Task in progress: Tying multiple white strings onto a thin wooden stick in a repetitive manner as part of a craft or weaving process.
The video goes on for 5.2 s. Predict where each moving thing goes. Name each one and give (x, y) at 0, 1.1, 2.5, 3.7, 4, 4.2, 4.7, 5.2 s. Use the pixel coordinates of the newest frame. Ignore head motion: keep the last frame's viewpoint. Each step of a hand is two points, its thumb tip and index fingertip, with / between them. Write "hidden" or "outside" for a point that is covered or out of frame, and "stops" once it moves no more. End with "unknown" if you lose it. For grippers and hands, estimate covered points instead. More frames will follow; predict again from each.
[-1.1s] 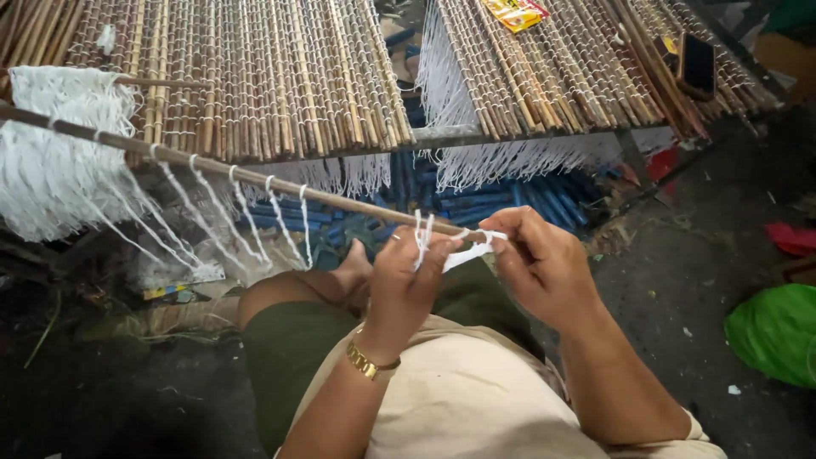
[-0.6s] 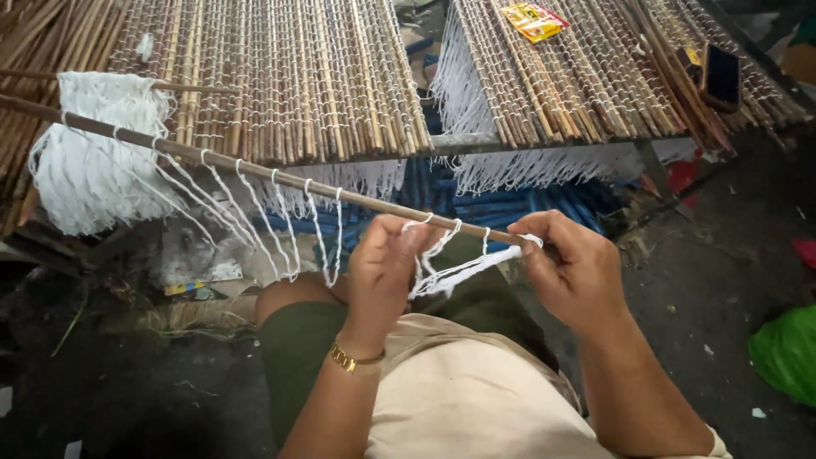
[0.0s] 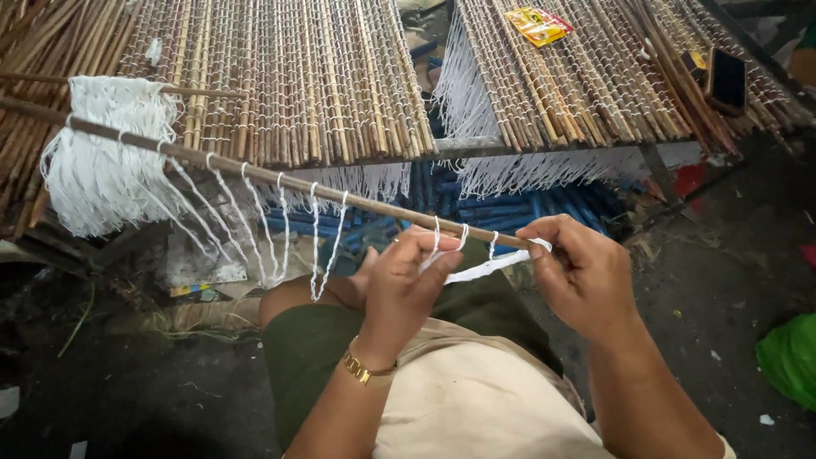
thin wooden stick with string loops: (249, 171) (257, 170) (217, 137) (275, 178) (248, 161) (247, 164) (248, 170) (257, 168)
small bunch of white strings: (487, 266) (490, 266) (471, 248) (483, 265) (484, 264) (493, 253) (485, 262) (479, 269)
left hand: (456, 254)/(447, 242) (425, 233)/(422, 227) (358, 211)/(375, 206) (420, 223)/(457, 208) (494, 265)/(495, 254) (486, 263)/(485, 257) (469, 253)/(473, 255) (448, 242)/(463, 249)
right hand: (541, 245)/(529, 245) (539, 243)/(534, 249) (510, 225)/(508, 218) (514, 242)/(503, 230) (509, 245)/(497, 233) (500, 250)/(493, 237) (504, 249)/(505, 254) (503, 248)/(499, 232)

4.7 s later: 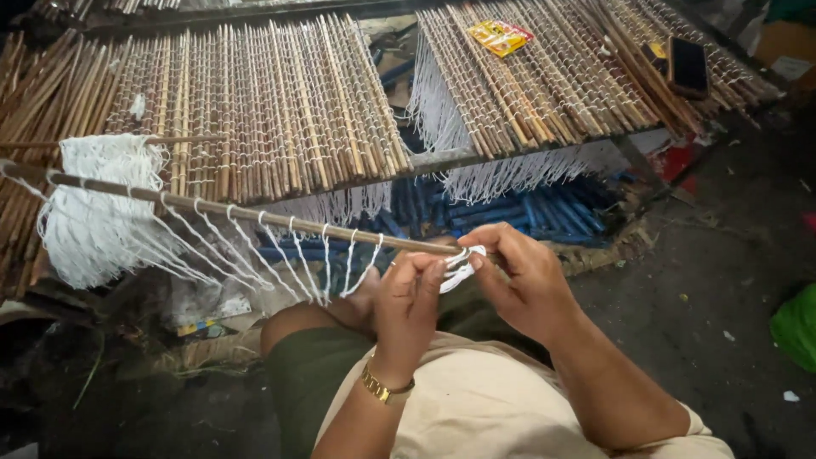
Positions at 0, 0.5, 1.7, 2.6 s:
thin wooden stick with string loops: (223, 209) (233, 206) (144, 289) (193, 230)
small bunch of white strings: (459, 269) (455, 276) (409, 308) (445, 310)
left hand: (442, 262)/(448, 264) (422, 254)/(439, 258) (266, 275)/(275, 268) (428, 277)/(430, 274)
right hand: (475, 254)/(477, 259) (476, 253)/(471, 238) (508, 281)/(507, 286) (445, 263)/(433, 254)

